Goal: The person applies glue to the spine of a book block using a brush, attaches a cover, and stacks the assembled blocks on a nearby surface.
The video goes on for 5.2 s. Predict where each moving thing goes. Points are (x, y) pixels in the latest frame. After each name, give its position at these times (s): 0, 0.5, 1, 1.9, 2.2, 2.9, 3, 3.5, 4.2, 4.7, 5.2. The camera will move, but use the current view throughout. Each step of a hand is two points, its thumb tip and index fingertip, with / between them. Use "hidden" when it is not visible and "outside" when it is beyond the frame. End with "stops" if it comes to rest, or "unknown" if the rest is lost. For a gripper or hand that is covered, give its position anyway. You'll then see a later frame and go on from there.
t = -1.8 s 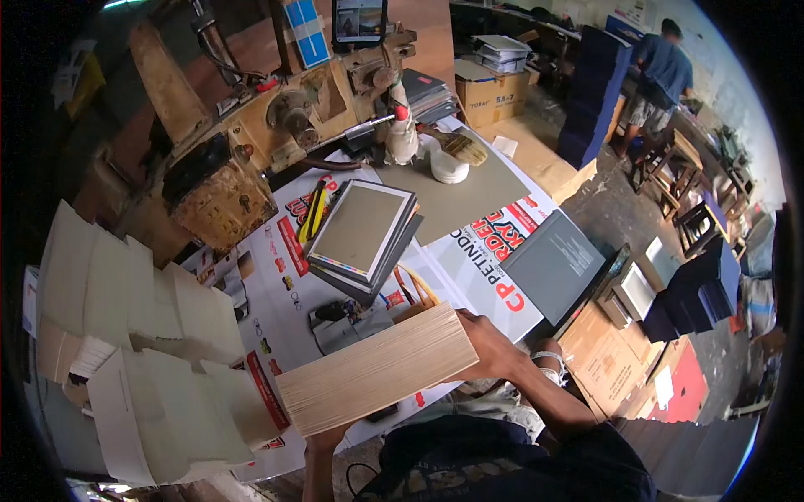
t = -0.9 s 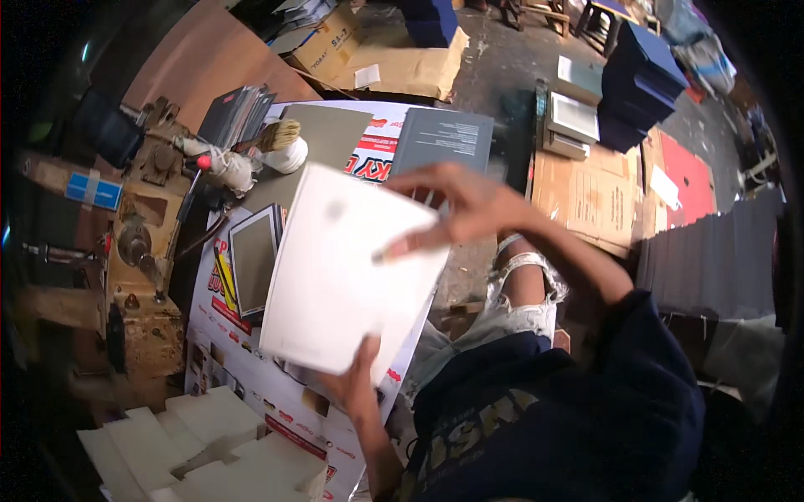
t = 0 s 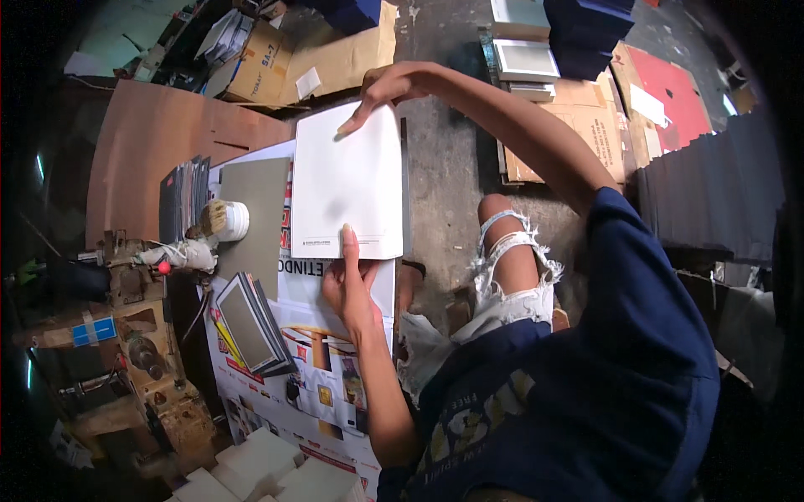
thick white book block: (348, 183) (348, 186) (358, 182) (356, 191) (352, 189) (366, 173) (355, 188) stops
wide glue brush: (206, 222) (206, 222) (206, 222) (206, 222) (206, 222) (206, 222) (206, 222) (206, 222) (206, 222) (215, 194) (215, 213)
left hand: (346, 236)/(352, 235) (349, 231)/(359, 238) (337, 172)/(307, 162) (376, 159)/(331, 130) (379, 155)/(333, 128) (370, 129)/(326, 113) (279, 165)/(272, 151) (257, 471)/(248, 465) (246, 261)/(227, 263) (266, 207)/(230, 222) (258, 203)/(227, 221)
right hand: (348, 132)/(363, 126) (348, 135)/(359, 126) (352, 133)/(365, 127) (369, 122)/(384, 104) (372, 113)/(380, 100) (389, 98)/(378, 76) (369, 89)/(366, 55) unknown

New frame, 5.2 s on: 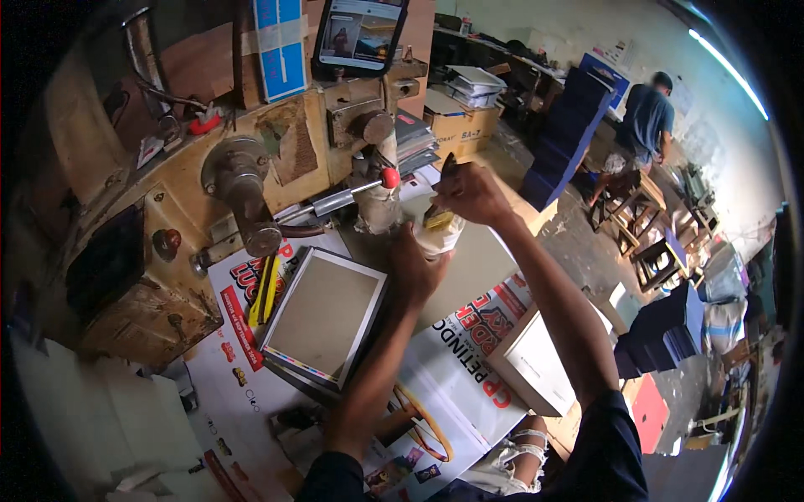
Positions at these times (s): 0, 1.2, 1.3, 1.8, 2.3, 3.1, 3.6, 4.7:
wide glue brush: (440, 213) (490, 206) (486, 200) (495, 233) (597, 258) (630, 282) (631, 286) (629, 289)
white plastic glue cup: (436, 237) (433, 229) (433, 233) (433, 227) (455, 237) stops
left hand: (450, 251)/(413, 221) (447, 249)/(415, 218) (450, 250)/(419, 219) (446, 251)/(415, 219) (468, 157)/(435, 99) outside outside outside
right hand: (437, 200)/(443, 194) (524, 197)/(527, 198) (521, 190)/(524, 197) (525, 213)/(533, 225) (634, 265)/(621, 258) (668, 295)/(657, 281) (667, 307)/(660, 287) (665, 307)/(657, 291)

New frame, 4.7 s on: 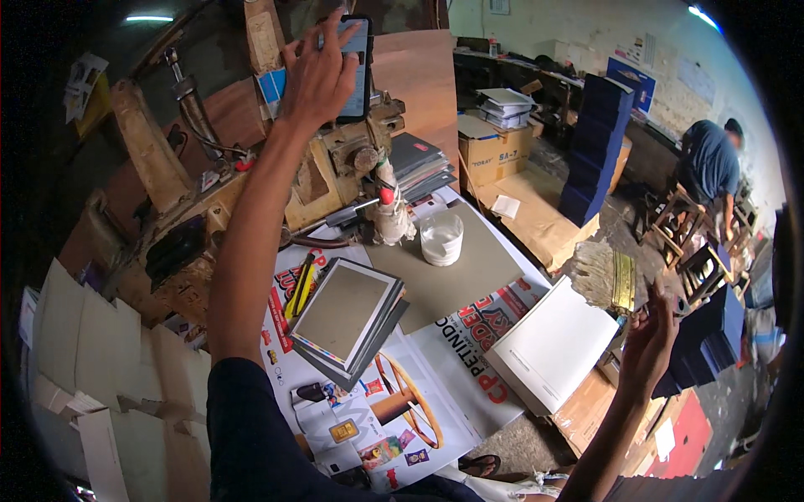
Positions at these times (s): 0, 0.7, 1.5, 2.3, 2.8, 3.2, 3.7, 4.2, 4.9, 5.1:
wide glue brush: (623, 281) (622, 282) (625, 282) (621, 283) (623, 288) (623, 289) (627, 285) (627, 290) (635, 306) (633, 343)
left hand: (347, 56)/(340, 11) (350, 55)/(345, 11) (299, 59)/(283, 10) (319, 62)/(312, 10) (302, 65)/(301, 15) (307, 107)/(305, 58) (308, 111)/(313, 65) (316, 127)/(335, 79) (342, 137)/(373, 93) (466, 203)/(494, 175)
right hand: (664, 296)/(656, 282) (662, 298)/(655, 280) (664, 297)/(657, 280) (660, 302)/(655, 288) (660, 307)/(655, 293) (661, 307)/(654, 294) (663, 305)/(656, 284) (664, 305)/(655, 292) (671, 325)/(663, 302) (670, 367)/(665, 346)

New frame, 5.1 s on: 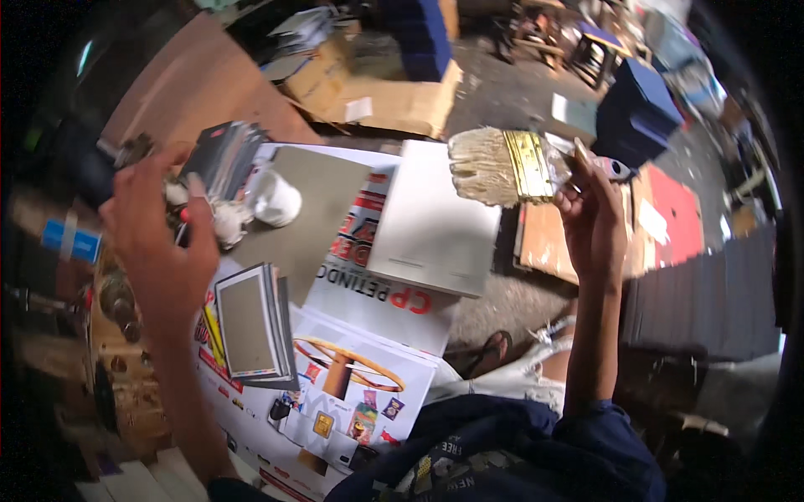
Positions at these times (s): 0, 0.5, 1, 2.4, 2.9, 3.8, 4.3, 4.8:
wide glue brush: (529, 166) (564, 218) (530, 248) (503, 296) (502, 278) (509, 223) (523, 194) (511, 282)
left hand: (193, 189)/(192, 142) (462, 179)/(482, 154) (457, 188)/(476, 167) (461, 183)/(482, 163) stops
right hand: (598, 170)/(576, 148) (589, 232)/(585, 222) (544, 261)/(550, 245) (537, 295)/(525, 290) (541, 282)/(530, 278) (545, 222)/(533, 222) (551, 198)/(540, 199) (518, 316)/(535, 300)

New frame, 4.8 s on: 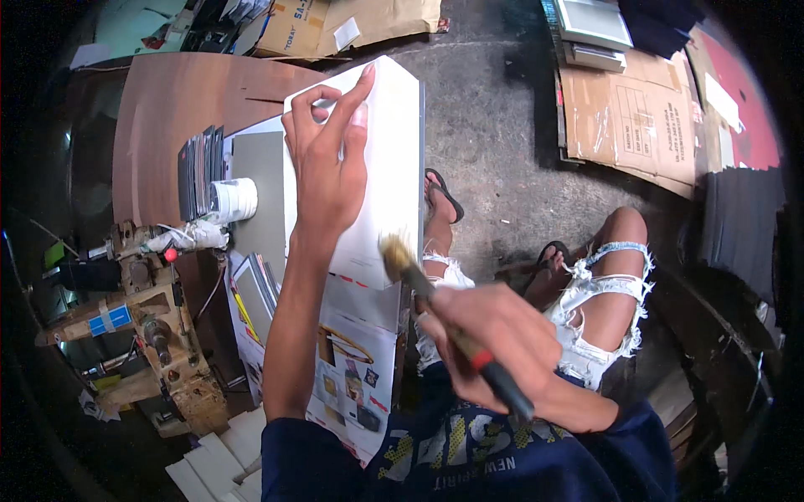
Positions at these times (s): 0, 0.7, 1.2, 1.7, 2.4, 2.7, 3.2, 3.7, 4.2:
wide glue brush: (408, 270) (416, 295) (441, 273) (424, 302) (431, 288) (425, 144) (465, 126) (465, 112) (426, 35)
right hand: (433, 315)/(445, 299) (464, 325)/(469, 306) (475, 282)/(480, 270) (472, 334)/(479, 312) (480, 309)/(485, 283) (476, 187)/(479, 163) (497, 169)/(502, 149) (510, 77)/(515, 49) (470, 17)/outside

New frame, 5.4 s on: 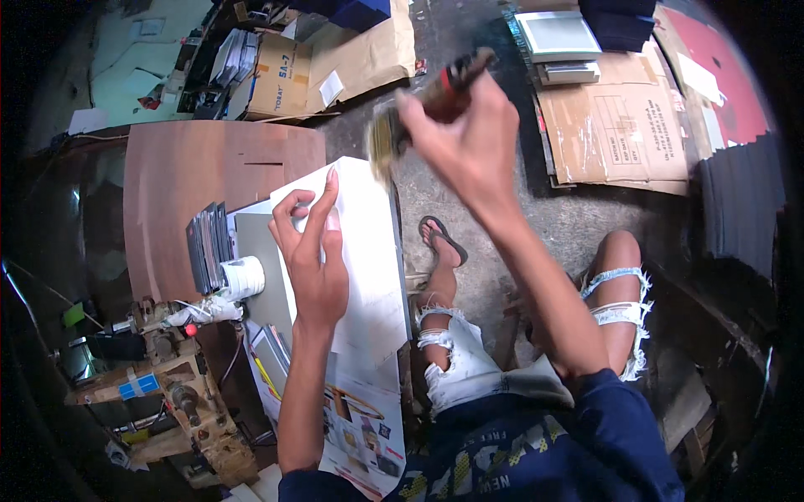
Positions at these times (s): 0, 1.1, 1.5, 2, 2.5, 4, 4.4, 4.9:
wide glue brush: (396, 131) (392, 269) (433, 214) (424, 201) (438, 350) (204, 267) (234, 270) (220, 285)
left hand: (329, 231)/(334, 181) (335, 212)/(338, 170) (336, 213)/(338, 170) (335, 212)/(335, 169) (338, 206)/(332, 171) (278, 275)/(297, 248) (291, 277)/(303, 263) (312, 284)/(298, 249)
right hand: (407, 100)/(435, 95) (432, 296)/(433, 283) (471, 254)/(483, 234) (464, 222)/(478, 213) (454, 372)/(464, 364) (188, 260)/(192, 240) (219, 270)/(215, 252) (367, 112)/(278, 124)

